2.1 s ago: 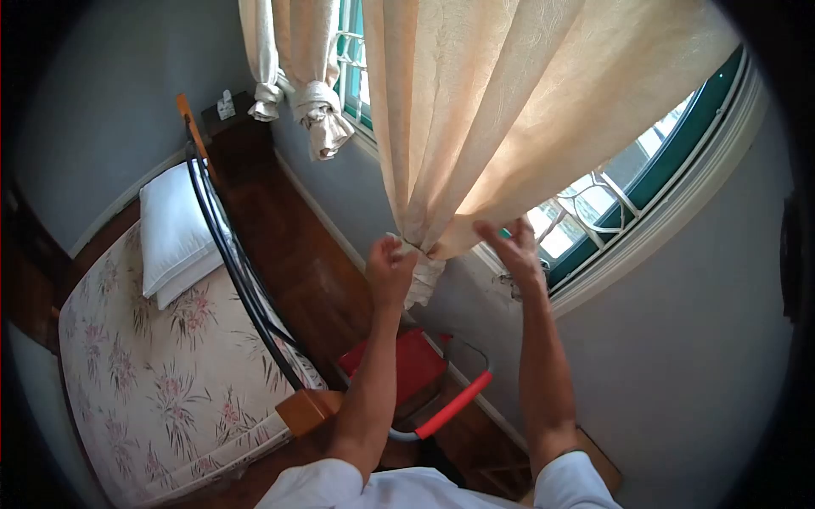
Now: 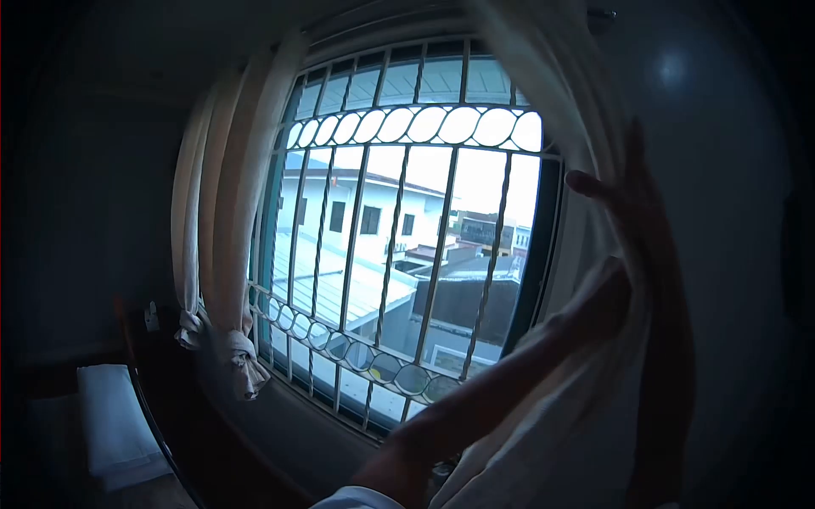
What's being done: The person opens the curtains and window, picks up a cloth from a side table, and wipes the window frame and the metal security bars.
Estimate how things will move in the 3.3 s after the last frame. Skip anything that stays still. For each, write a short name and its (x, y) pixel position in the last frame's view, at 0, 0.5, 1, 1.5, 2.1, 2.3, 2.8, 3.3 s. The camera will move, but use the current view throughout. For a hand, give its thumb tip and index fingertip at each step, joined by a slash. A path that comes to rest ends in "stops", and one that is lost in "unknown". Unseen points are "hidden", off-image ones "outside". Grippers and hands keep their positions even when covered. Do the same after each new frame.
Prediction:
beige knotted curtain: (609, 242) (582, 336) (473, 401) (510, 403) (406, 450) stops
left hand: (620, 298)/(624, 287) (599, 385)/(614, 355) (501, 491)/(496, 471) outside/(470, 492) unknown
right hand: (590, 167)/(632, 122) (564, 260)/(559, 215) (415, 498)/(422, 482) (426, 451)/(456, 416) outside unknown

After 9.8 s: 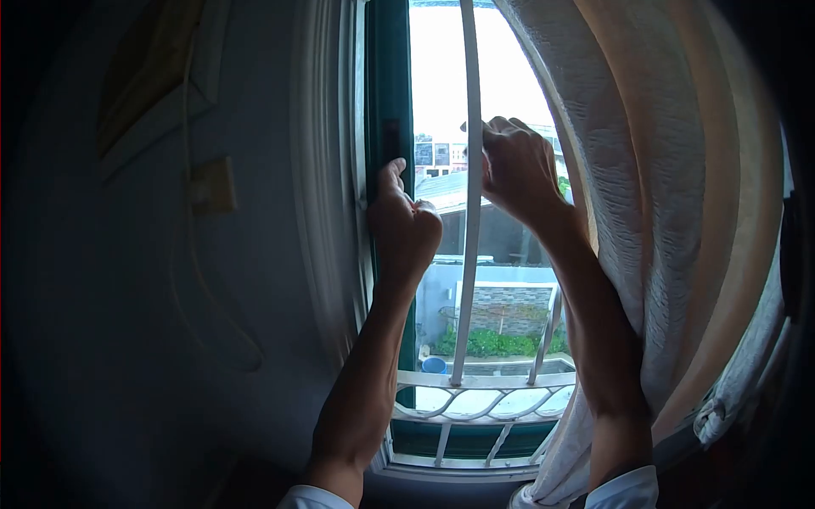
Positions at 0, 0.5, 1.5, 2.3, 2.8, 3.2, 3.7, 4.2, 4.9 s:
green-framed sliding window pane: (471, 216) (495, 244) (498, 243) (484, 238) (475, 224) (503, 233) (534, 260) (496, 326) hidden
left hand: (419, 203)/(400, 158) (395, 165)/(413, 125) (387, 165)/(410, 104) (410, 220)/(389, 162) (427, 222)/(400, 182) (449, 237)/(433, 185) (450, 223)/(450, 214) (462, 220)/(473, 219) (465, 219)/(479, 221)
right hand: (477, 155)/(477, 135) (432, 181)/(420, 134) (430, 179)/(402, 146) (421, 152)/(397, 139) (411, 153)/(405, 151) (446, 156)/(434, 146) (494, 169)/(490, 169) (428, 194)/(470, 159) (669, 407)/(690, 376)

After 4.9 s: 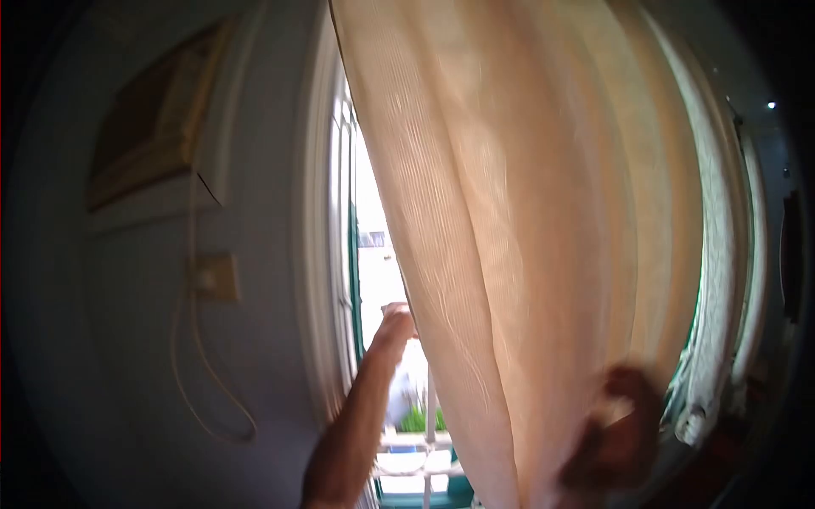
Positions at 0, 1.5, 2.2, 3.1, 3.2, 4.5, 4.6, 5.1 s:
beige knotted curtain: (522, 216) (210, 285) (260, 370) stops
green-framed sliding window pane: hidden (549, 285) (549, 285) (552, 353) (562, 349) (521, 329) stops
left hand: (410, 301)/(423, 301) (209, 268)/(175, 219) (482, 396)/(459, 375) (500, 328)/(491, 338) (517, 327)/(510, 333) unknown
right hand: (588, 410)/(607, 385) (193, 139)/(202, 107) (549, 411)/(556, 397) (543, 402)/(554, 390) (542, 402)/(552, 389) unknown

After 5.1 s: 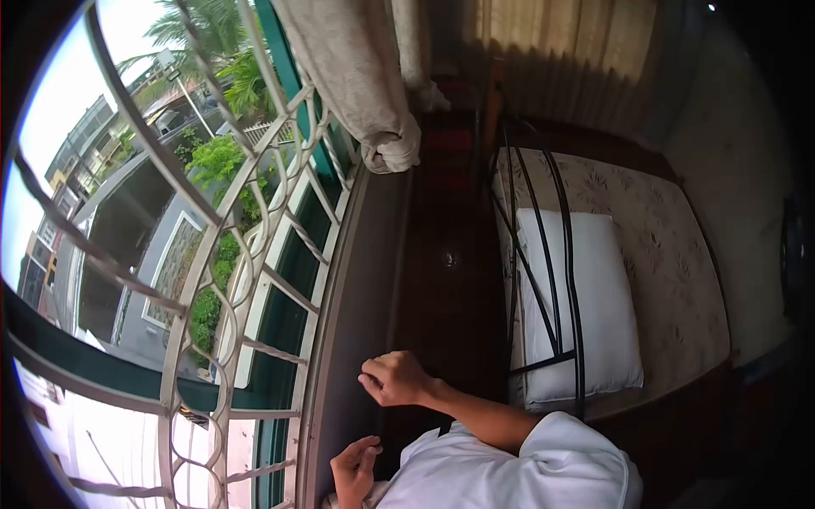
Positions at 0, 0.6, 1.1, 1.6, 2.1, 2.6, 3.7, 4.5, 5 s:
gray cleaning cloth: hidden hidden hidden hidden (417, 87) (404, 66) (416, 427) (372, 502) (378, 495)
left hand: (371, 444)/(372, 437) (417, 313)/(418, 309) (456, 214)/(462, 212) (443, 141)/(443, 146) (420, 118)/(414, 124) (426, 74)/(409, 81) (411, 416)/(413, 421) outside outside
right hand: (362, 374)/(373, 374) (441, 223)/(446, 227) (454, 140)/(456, 143) (409, 85)/(408, 87) (394, 79)/(392, 76) (422, 52)/(413, 59) (404, 427)/(395, 435) outside/(354, 505) (370, 502)/(362, 498)

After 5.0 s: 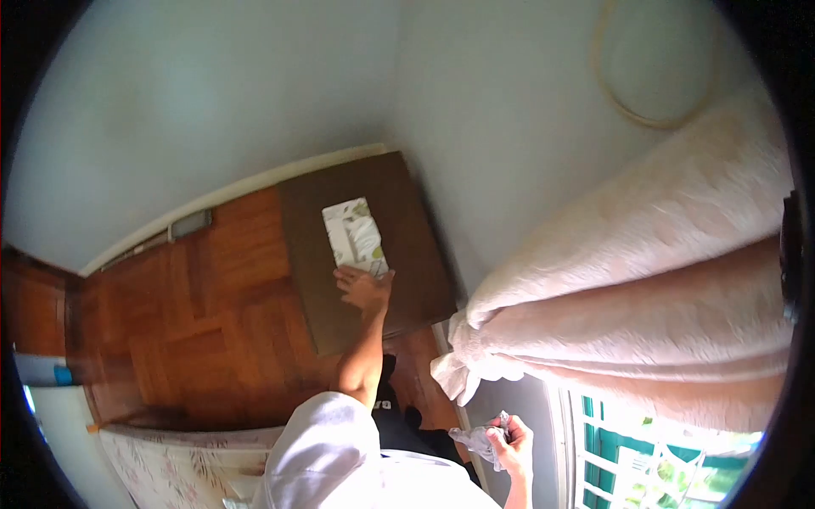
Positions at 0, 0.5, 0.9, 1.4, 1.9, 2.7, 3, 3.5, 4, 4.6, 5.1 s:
gray cleaning cloth: (484, 440) (529, 492) (561, 507) (554, 498) (551, 485) (550, 496) outside (553, 501) (551, 498) outside outside
left hand: (392, 272)/(338, 263) (536, 499)/(562, 473) (547, 483)/(554, 484) (547, 503)/(559, 491) (531, 493)/(537, 486) (542, 502)/(557, 486) (536, 506)/(553, 502) (561, 487)/(561, 488) (533, 411)/(533, 418) (545, 491)/(552, 473) (567, 481)/(569, 482)
right hand: (487, 426)/(494, 423) (554, 484)/(547, 481) outside (550, 500)/(558, 484) (552, 507)/(566, 485) (557, 501)/(564, 493) outside/(570, 504) (572, 504)/(566, 503) outside outside outside

